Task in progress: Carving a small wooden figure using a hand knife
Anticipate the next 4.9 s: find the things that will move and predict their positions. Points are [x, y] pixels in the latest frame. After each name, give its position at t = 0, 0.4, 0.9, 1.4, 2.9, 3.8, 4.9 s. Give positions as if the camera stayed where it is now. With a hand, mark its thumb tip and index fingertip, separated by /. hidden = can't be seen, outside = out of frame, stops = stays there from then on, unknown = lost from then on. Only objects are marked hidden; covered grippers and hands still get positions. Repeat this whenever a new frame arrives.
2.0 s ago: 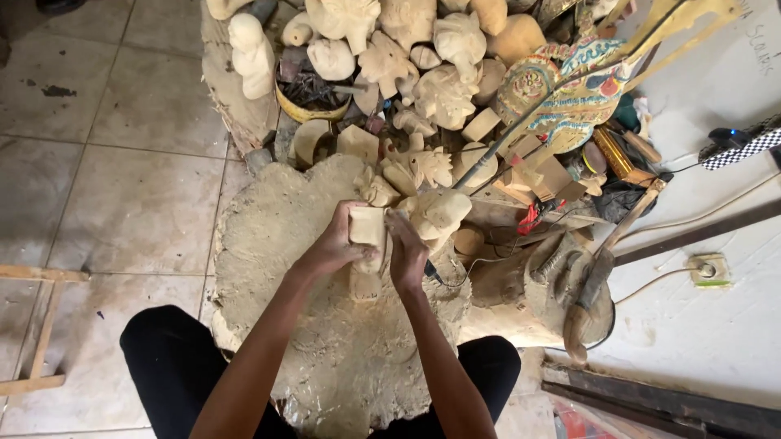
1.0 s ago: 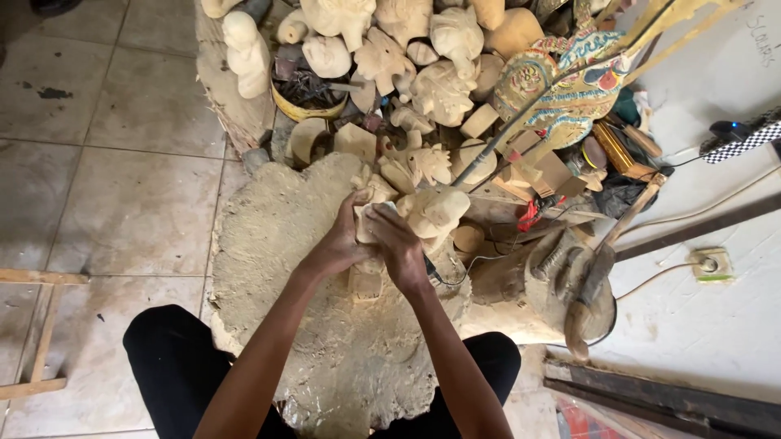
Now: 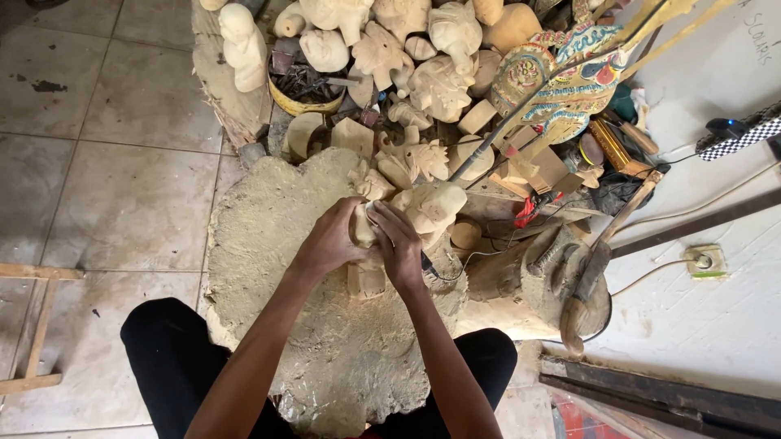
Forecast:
small folded piece of sandpaper: [371, 211] [376, 211] [366, 213] [385, 212] [379, 227] [384, 228] [376, 216]
right hand: [374, 223]/[368, 212] [372, 217]/[371, 210] [367, 225]/[370, 214] [384, 218]/[381, 209] [372, 240]/[362, 234] [366, 239]/[360, 238] [379, 228]/[373, 221]

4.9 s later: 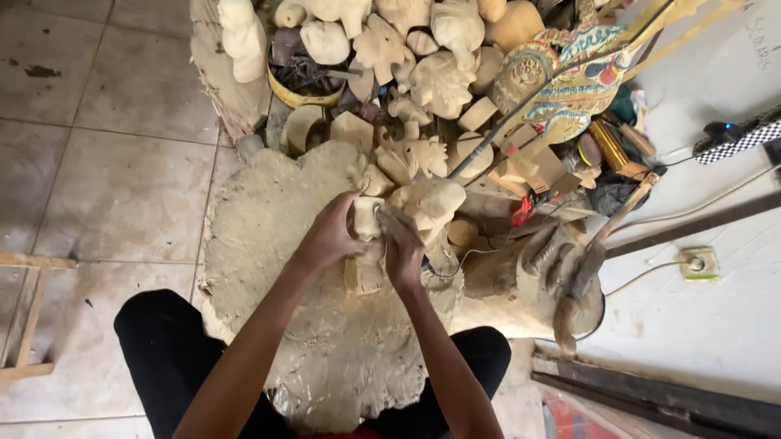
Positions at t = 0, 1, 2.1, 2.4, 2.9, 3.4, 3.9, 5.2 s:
small folded piece of sandpaper: [379, 213] [383, 218] [381, 214] [380, 225] [398, 227] [396, 226] [380, 226] [384, 223]
right hand: [383, 225]/[376, 218] [378, 228]/[378, 218] [380, 220]/[378, 216] [367, 233]/[367, 233] [407, 221]/[399, 219] [404, 221]/[395, 218] [368, 234]/[367, 219] [385, 232]/[379, 220]

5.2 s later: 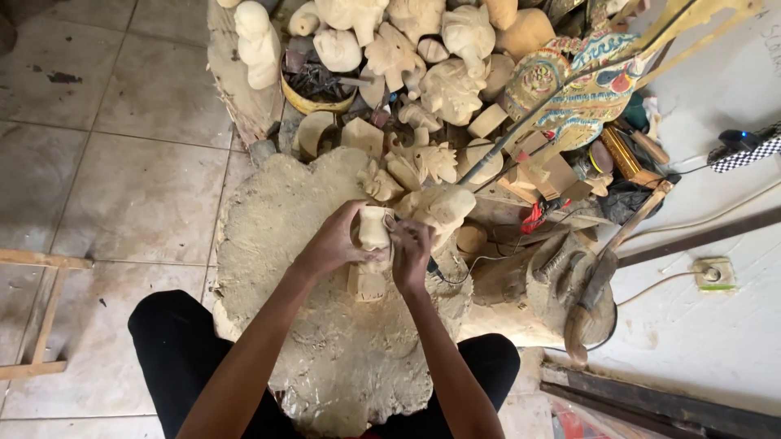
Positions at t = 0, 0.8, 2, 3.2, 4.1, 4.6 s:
small folded piece of sandpaper: [392, 224] [395, 239] [392, 228] [407, 235] [402, 237] [402, 230]
left hand: [381, 258]/[376, 206] [381, 259]/[374, 205] [380, 257]/[373, 204] [384, 257]/[391, 212] [382, 264]/[396, 207] [382, 262]/[395, 205]
right hand: [393, 233]/[387, 222] [388, 239]/[390, 245] [389, 235]/[383, 224] [416, 230]/[406, 225] [398, 244]/[388, 235] [402, 234]/[394, 224]

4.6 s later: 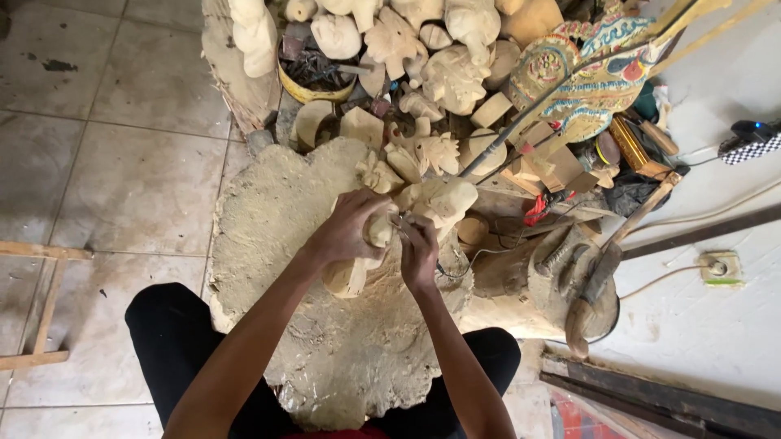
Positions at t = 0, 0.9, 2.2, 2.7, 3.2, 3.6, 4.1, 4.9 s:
small folded piece of sandpaper: [400, 223] [400, 222] [385, 231] [384, 239] [392, 237] [383, 238] [379, 239] [390, 237]
left hand: [380, 256]/[393, 197] [384, 248]/[375, 193] [372, 252]/[374, 189] [371, 255]/[372, 193] [379, 255]/[368, 192] [370, 252]/[369, 194] [373, 256]/[369, 195] [367, 270]/[366, 193]
right hand: [400, 227]/[392, 217] [401, 228]/[393, 221] [373, 235]/[365, 228] [376, 242]/[363, 235] [381, 236]/[376, 236] [369, 240]/[363, 233] [375, 242]/[366, 233] [380, 239]/[370, 232]

